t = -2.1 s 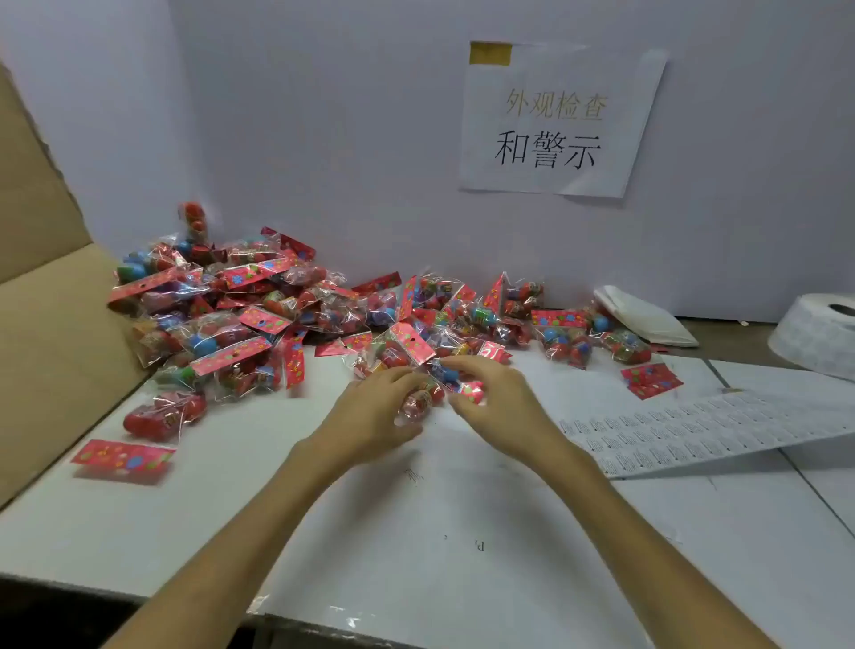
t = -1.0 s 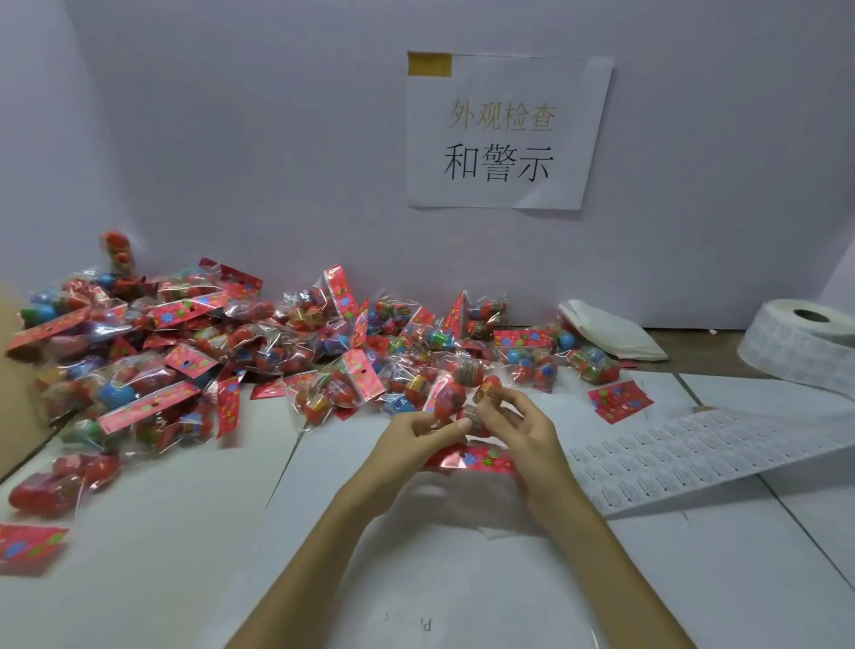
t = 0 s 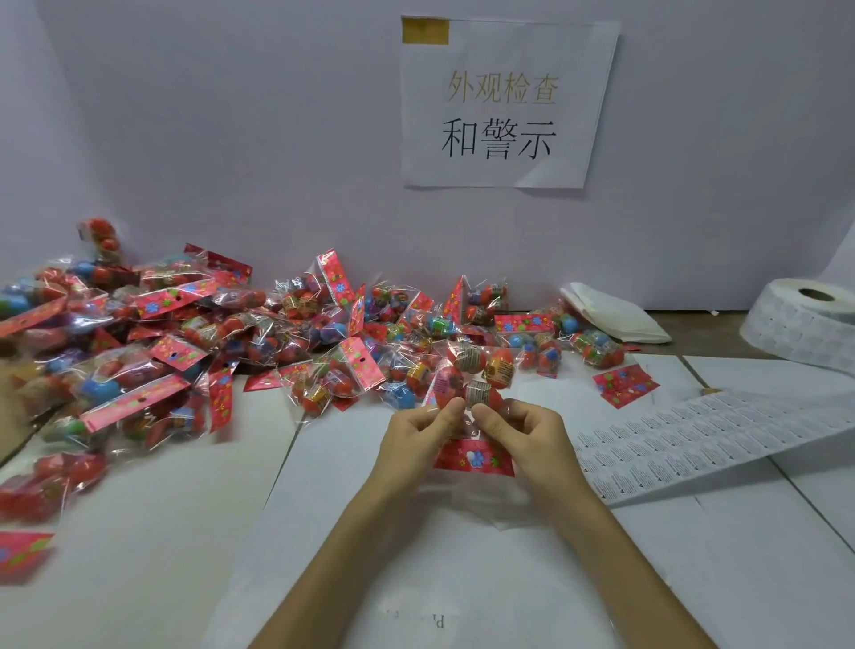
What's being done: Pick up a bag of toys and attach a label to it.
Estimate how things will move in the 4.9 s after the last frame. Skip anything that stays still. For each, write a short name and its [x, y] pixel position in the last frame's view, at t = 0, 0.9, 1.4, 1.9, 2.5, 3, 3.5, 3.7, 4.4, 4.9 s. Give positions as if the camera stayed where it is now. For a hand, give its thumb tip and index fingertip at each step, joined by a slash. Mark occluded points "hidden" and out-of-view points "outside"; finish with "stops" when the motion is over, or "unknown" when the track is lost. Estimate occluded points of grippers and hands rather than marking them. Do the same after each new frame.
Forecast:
toy bag with red header card: [474, 399] [478, 430] [462, 401] [439, 417] [424, 412] stops
long strip of white labels: [695, 439] [695, 439] [695, 439] [695, 439] [698, 456] [684, 452] [689, 449] [690, 449] [696, 459] [680, 455]
small white label sticker: hidden hidden hidden hidden hidden hidden hidden hidden [523, 408] [499, 410]
left hand: [464, 395]/[477, 428] [441, 375]/[490, 411] [454, 392]/[465, 389] [426, 386]/[412, 379] [488, 432]/[481, 392] [508, 458]/[493, 409] [498, 441]/[489, 392] [501, 442]/[493, 395] [511, 463]/[514, 414] [492, 405]/[515, 417]
right hand: [475, 404]/[467, 413] [494, 427]/[471, 383] [486, 404]/[483, 401] [528, 414]/[511, 408] [532, 446]/[523, 447] [516, 424]/[511, 420] [487, 442]/[498, 429] [488, 440]/[500, 431] [534, 395]/[535, 405] [506, 399]/[507, 404]

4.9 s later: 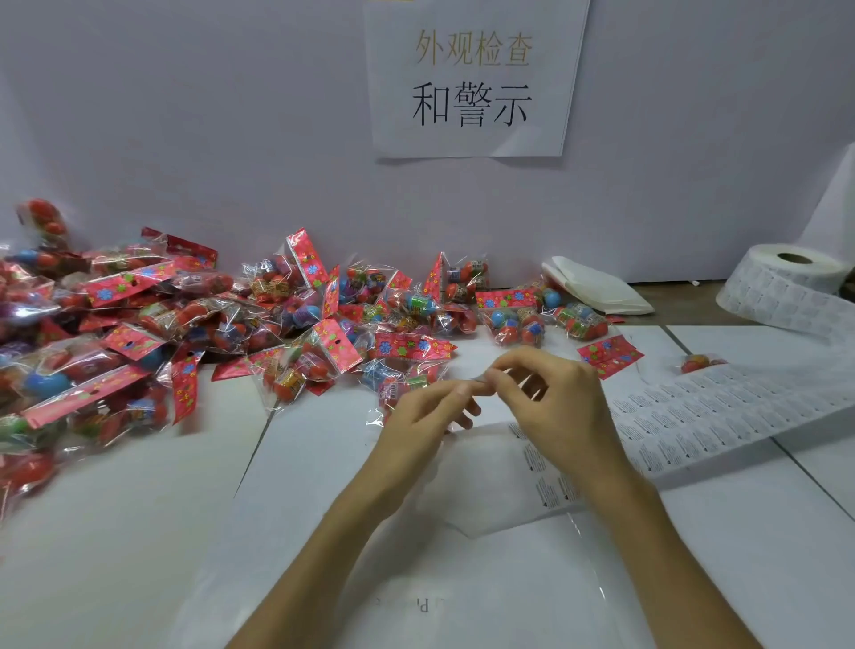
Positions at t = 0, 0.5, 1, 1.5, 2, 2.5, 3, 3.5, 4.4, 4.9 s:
toy bag with red header card: [401, 388] [401, 388] [410, 393] [405, 385] [452, 354] [453, 358] [398, 339] [385, 331] [378, 333] [425, 337]
small white label sticker: [481, 383] [477, 370] [489, 360] [467, 345] [504, 327] [553, 294] [473, 326] [434, 351] [424, 358] [458, 373]
left hand: [473, 377]/[498, 388] [455, 372]/[477, 379] [393, 370]/[398, 355] [398, 379]/[365, 356] [451, 372]/[445, 358] [459, 364]/[462, 365] [420, 372]/[416, 361] [416, 358]/[413, 342] [413, 359]/[400, 344] [455, 371]/[444, 352]
right hand: [488, 371]/[489, 376] [482, 371]/[482, 363] [496, 355]/[496, 358] [478, 378]/[473, 348] [468, 362]/[504, 316] [474, 370]/[550, 297] [502, 354]/[476, 334] [471, 371]/[436, 356] [454, 396]/[437, 358] [451, 370]/[464, 353]

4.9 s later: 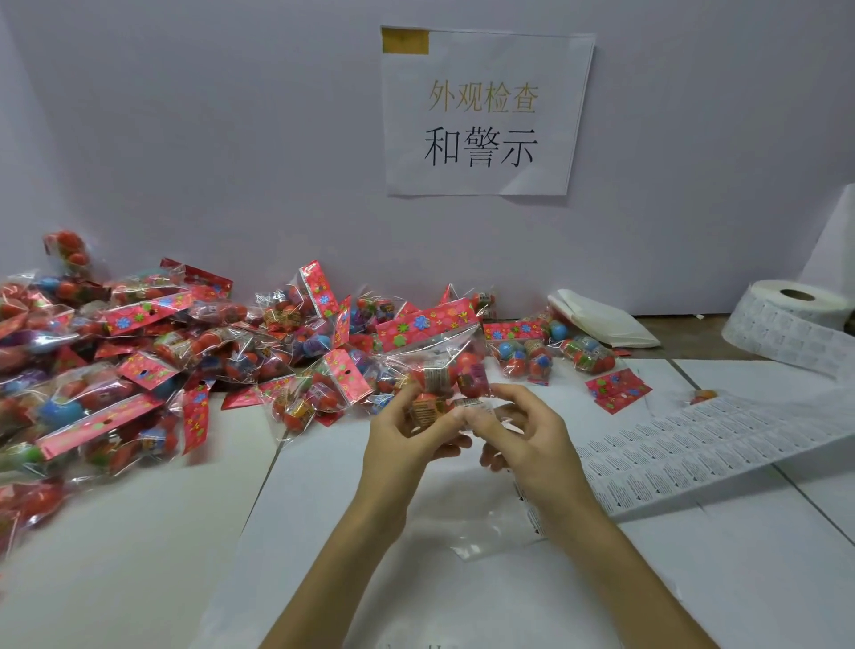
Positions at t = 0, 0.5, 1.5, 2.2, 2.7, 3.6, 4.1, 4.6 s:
toy bag with red header card: [438, 372] [448, 374] [440, 378] [439, 379] [444, 394] [445, 387] [479, 404] [467, 404]
small white label sticker: [470, 408] [475, 415] [470, 415] [466, 425] [464, 442] [464, 414] [486, 454] hidden
left hand: [468, 406]/[456, 386] [468, 402]/[461, 397] [460, 405]/[443, 389] [442, 403]/[444, 405] [448, 418]/[452, 410] [453, 404]/[437, 387] [484, 442]/[471, 401] [433, 392]/[441, 396]
right hand: [463, 405]/[476, 387] [484, 397]/[471, 403] [475, 417]/[467, 402] [476, 410]/[465, 397] [459, 416]/[461, 406] [463, 417]/[455, 389] [503, 385]/[496, 390] [479, 419]/[478, 399]

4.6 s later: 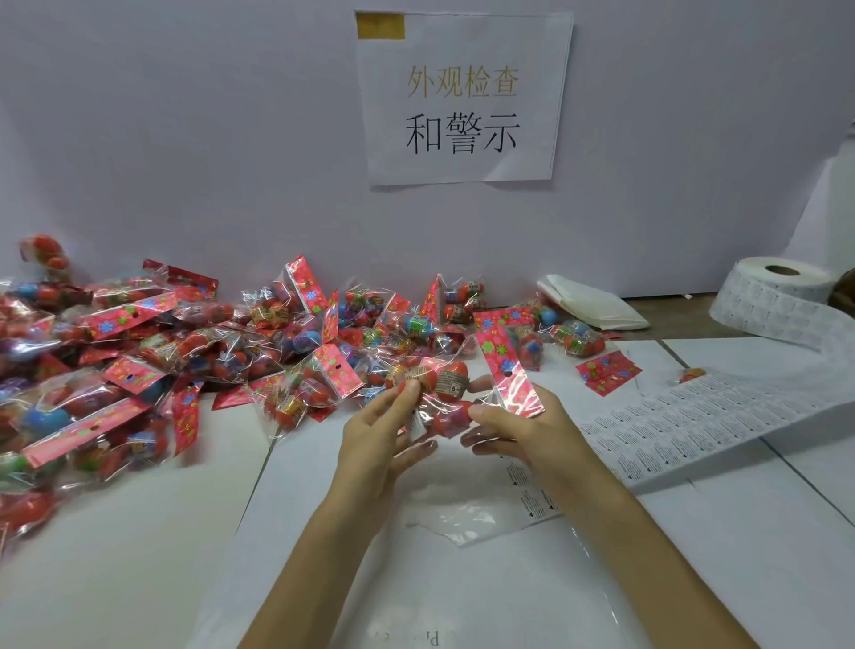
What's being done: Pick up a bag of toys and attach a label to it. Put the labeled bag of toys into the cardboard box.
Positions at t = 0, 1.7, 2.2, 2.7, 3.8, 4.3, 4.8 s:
toy bag with red header card: [454, 392] hidden outside hidden hidden hidden hidden
right hand: [469, 406]/[468, 387] [722, 322]/[702, 314] [539, 360]/[526, 360] unknown

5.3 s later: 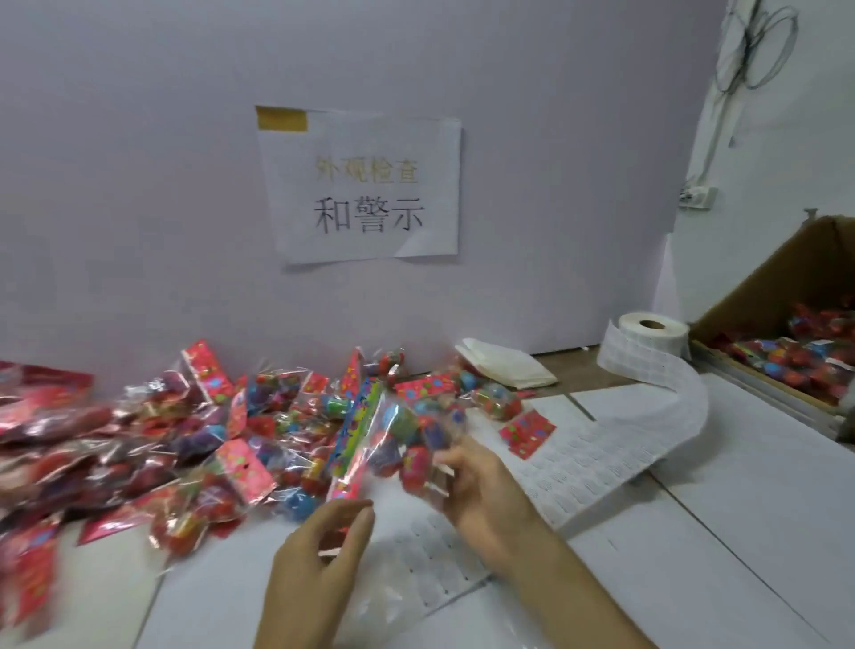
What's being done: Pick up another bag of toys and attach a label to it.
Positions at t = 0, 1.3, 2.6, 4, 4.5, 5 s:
toy bag with green-blue header card: [401, 442] [373, 541] [311, 527] [273, 549] stops
long strip of white labels: [581, 462] [581, 462] [565, 483] [572, 491] [571, 493] [562, 486]
left hand: [371, 514]/[376, 510] [357, 494]/[375, 498] [314, 509]/[263, 488] [393, 550]/[385, 517] [393, 544]/[385, 515] [401, 564]/[384, 509]
right hand: [426, 466]/[411, 424] [393, 499]/[392, 505] [407, 555]/[394, 500] [387, 562]/[404, 535] [390, 553]/[406, 536] [393, 555]/[401, 529]

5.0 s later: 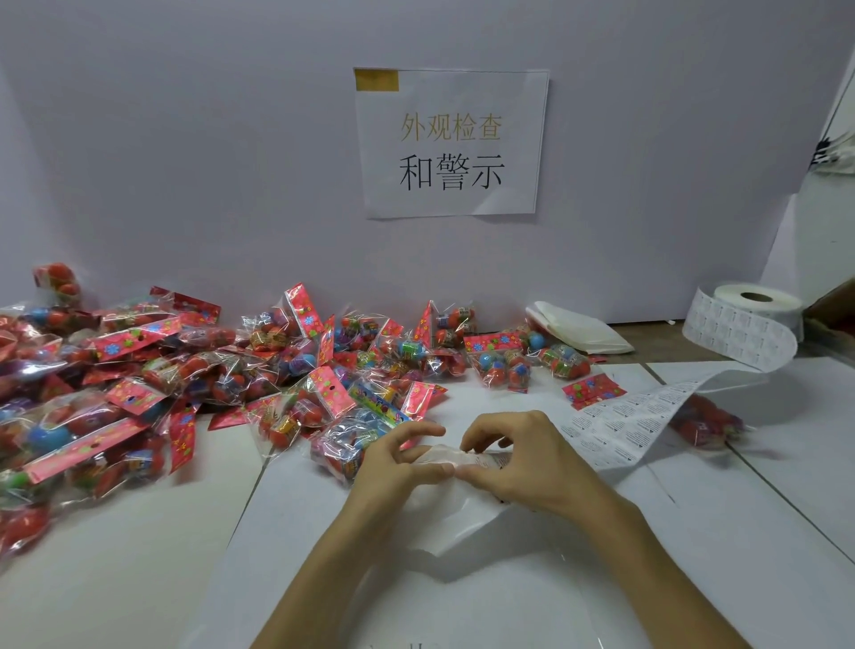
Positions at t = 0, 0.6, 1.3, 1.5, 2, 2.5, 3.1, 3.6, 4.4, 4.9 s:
toy bag with green-blue header card: [357, 435] [357, 435] [357, 435] [357, 435] [357, 435] [357, 435] [357, 435] [357, 435] [380, 428] [360, 406]
long strip of white labels: [621, 428] [617, 424] [621, 421] [620, 421] [624, 423] [645, 440] stops
small white label sticker: hidden hidden hidden hidden hidden [488, 425] [453, 422] [442, 423] [464, 425] [471, 406]
left hand: [458, 475]/[446, 431] [458, 474]/[448, 434] [457, 455]/[464, 420] [452, 459]/[453, 415] [436, 475]/[457, 412] [447, 473]/[463, 435] [440, 417]/[453, 431] [435, 429]/[441, 431] [398, 433]/[371, 396] [379, 405]/[368, 394]
right hand: [451, 465]/[460, 450] [464, 455]/[463, 453] [468, 436]/[467, 415] [469, 436]/[470, 420] [476, 432]/[471, 437] [498, 411]/[494, 419] [465, 436]/[453, 399] [457, 431]/[444, 408] [465, 421]/[471, 424] [477, 404]/[476, 406]

